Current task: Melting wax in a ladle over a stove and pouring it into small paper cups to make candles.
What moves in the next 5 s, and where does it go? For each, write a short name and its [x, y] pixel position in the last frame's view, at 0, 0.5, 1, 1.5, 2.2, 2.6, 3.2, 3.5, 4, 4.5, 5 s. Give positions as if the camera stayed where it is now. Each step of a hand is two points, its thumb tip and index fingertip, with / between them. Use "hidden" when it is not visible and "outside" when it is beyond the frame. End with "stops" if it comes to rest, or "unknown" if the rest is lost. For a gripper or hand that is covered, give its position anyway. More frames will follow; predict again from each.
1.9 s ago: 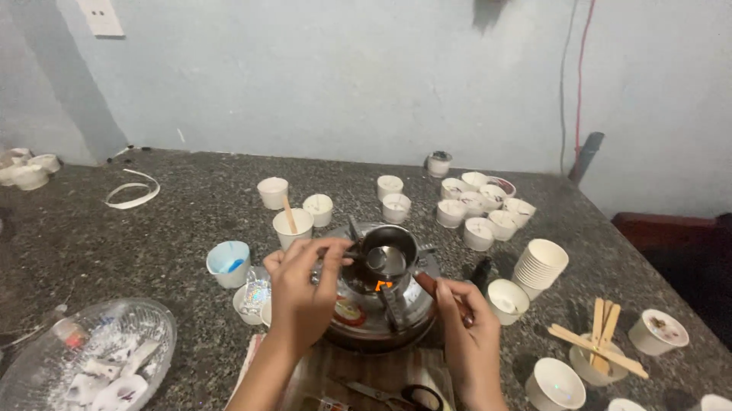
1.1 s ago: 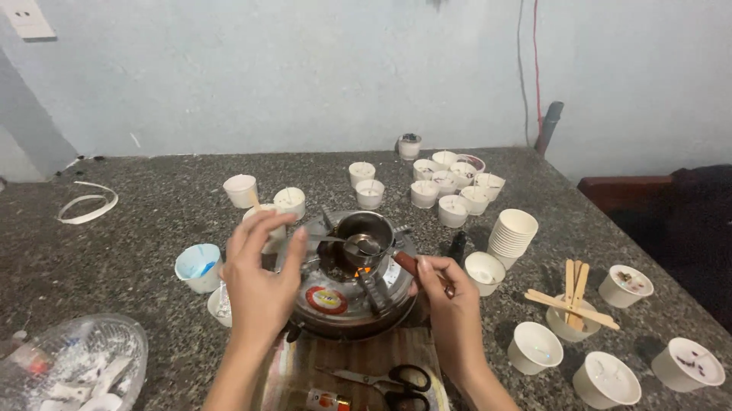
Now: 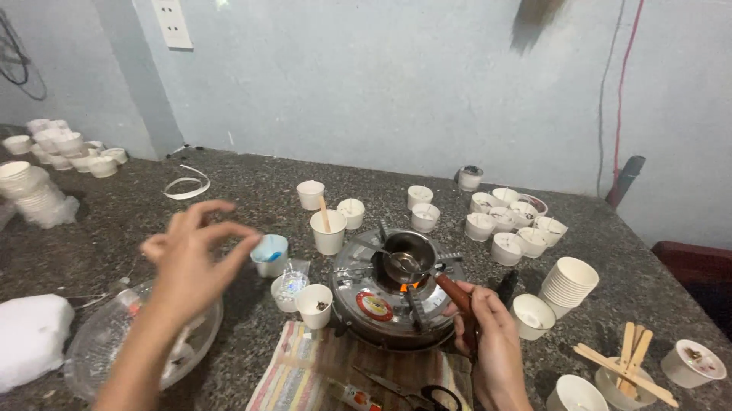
small metal spoon: [382, 251] [382, 251] [382, 251] [382, 251] [386, 245] [402, 246] [394, 240] [386, 268] stops
white wax chunk with dark flecks: [189, 322] [189, 322] [189, 322] [189, 322] [189, 322] [189, 322] [189, 322] [189, 322] [183, 320] [188, 323] [234, 261]
left hand: [259, 243]/[256, 237] [196, 336]/[171, 337] [191, 326]/[170, 334] [210, 277]/[190, 265] [374, 231]/[380, 227] [399, 235]/[413, 235] [383, 223]/[395, 231] [334, 262]/[336, 235] [192, 329]/[183, 316] [197, 334]/[187, 328] [243, 259]/[230, 265]
right hand: [475, 289]/[457, 286] [475, 288]/[457, 288] [477, 290]/[459, 287] [471, 286]/[458, 284] [459, 294]/[449, 285] [460, 295]/[448, 287] [464, 293]/[449, 286] [471, 290]/[460, 288] stops

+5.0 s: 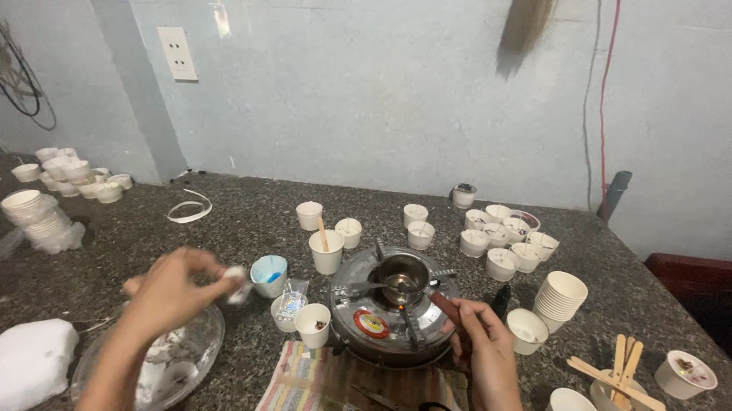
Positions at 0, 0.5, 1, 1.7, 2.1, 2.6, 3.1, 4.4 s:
small metal spoon: [379, 285] [379, 285] [379, 285] [394, 250] [394, 254] [388, 259] [397, 257] [393, 251]
white wax chunk with dark flecks: [237, 283] [398, 264] [407, 277] [407, 277] [407, 277] [400, 279] stops
left hand: [245, 281]/[232, 287] [401, 275]/[384, 258] [367, 327]/[384, 258] [388, 234]/[399, 243] [393, 240]/[402, 258] [391, 243]/[390, 263] [398, 243]/[405, 265] [393, 238]/[402, 248]

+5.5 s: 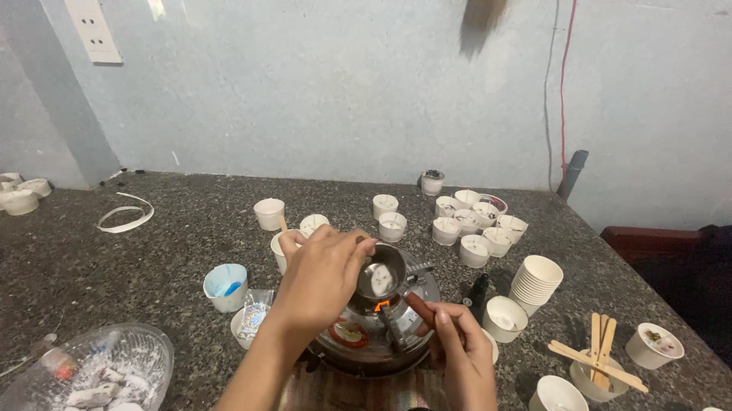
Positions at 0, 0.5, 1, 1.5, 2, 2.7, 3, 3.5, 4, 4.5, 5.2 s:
small metal spoon: [366, 252] [369, 258] [362, 253] [353, 247] [346, 255] [366, 256] [357, 250] [365, 267] [362, 257] [367, 256] [367, 255]
white wax chunk with dark flecks: [381, 280] [383, 280] [378, 286] [380, 283] [381, 280] [379, 263] [376, 280] [368, 283] [375, 283] [375, 278] [379, 275]
left hand: [370, 243]/[368, 261] [370, 239]/[379, 266] [365, 240]/[374, 251] [341, 222]/[356, 244] [339, 228]/[350, 256] [364, 251]/[373, 260] [353, 237]/[367, 250] [361, 245]/[371, 268] [358, 249]/[368, 255] [367, 256]/[377, 262] [371, 249]/[369, 262]

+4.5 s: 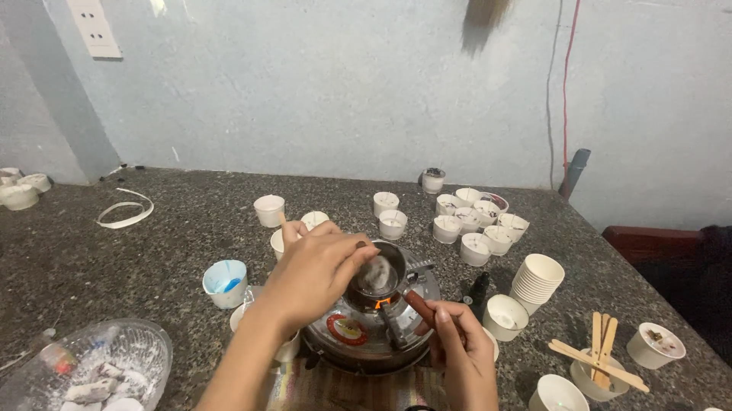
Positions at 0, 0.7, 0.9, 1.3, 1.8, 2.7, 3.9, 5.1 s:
small metal spoon: [368, 252] [368, 252] [374, 260] [370, 259] [380, 278] [359, 255] [367, 260] [373, 258]
left hand: [368, 252]/[378, 258] [372, 245]/[370, 258] [382, 249]/[389, 259] [373, 249]/[358, 274] [385, 257]/[389, 285] [364, 243]/[362, 265] [368, 245]/[376, 263] [377, 251]/[383, 261]

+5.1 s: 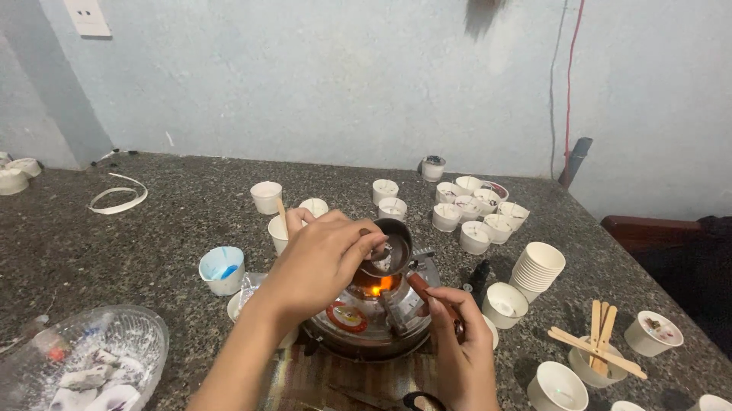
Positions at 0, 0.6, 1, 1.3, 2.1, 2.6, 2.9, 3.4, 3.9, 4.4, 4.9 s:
small metal spoon: [373, 244] [379, 250] [373, 240] [372, 241] [368, 239] [365, 235] [368, 236] [369, 243] [364, 235] [359, 226] [353, 217]
left hand: [378, 236]/[383, 248] [384, 239]/[391, 256] [376, 235]/[375, 247] [376, 232]/[388, 239] [372, 226]/[382, 246] [361, 223]/[372, 234] [365, 219]/[380, 239] [366, 230]/[374, 230] [433, 256]/[415, 284] [384, 236]/[384, 236] [352, 200]/[370, 215]
right hand: [437, 300]/[424, 297] [436, 300]/[424, 297] [434, 301]/[422, 297] [430, 302]/[418, 300] [433, 303]/[422, 298] [436, 301]/[425, 296] [434, 303]/[424, 298] [433, 301]/[421, 299] [436, 304]/[426, 298] [437, 300]/[425, 296] [432, 301]/[437, 270]

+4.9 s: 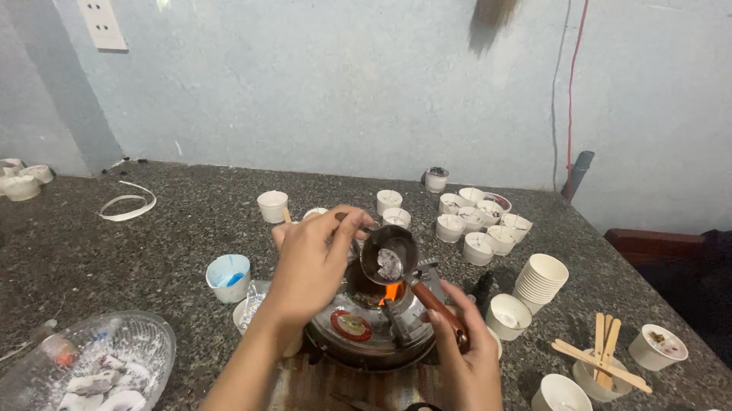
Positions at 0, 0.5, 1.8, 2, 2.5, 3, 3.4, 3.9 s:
small steel ladle pot with wooden handle: [389, 256] [389, 253] [382, 274] [382, 277] [382, 278] [383, 274] [385, 271] [388, 269]
small metal spoon: [359, 228] [356, 241] [378, 257] [374, 259] [372, 270] [372, 257] [370, 265] [379, 269]
white wax chunk with dark flecks: [389, 264] [391, 256] [388, 282] [387, 284] [386, 285] [393, 279] stops
left hand: [358, 211]/[375, 226] [348, 216]/[359, 238] [375, 234]/[384, 251] [374, 237]/[378, 253] [376, 252]/[379, 272] [370, 244]/[375, 251] [375, 251]/[377, 260] [386, 253]/[375, 280]
right hand: [436, 312]/[441, 281] [431, 313]/[430, 289] [438, 309]/[428, 296] [438, 308]/[424, 298] [437, 309]/[425, 297] stops

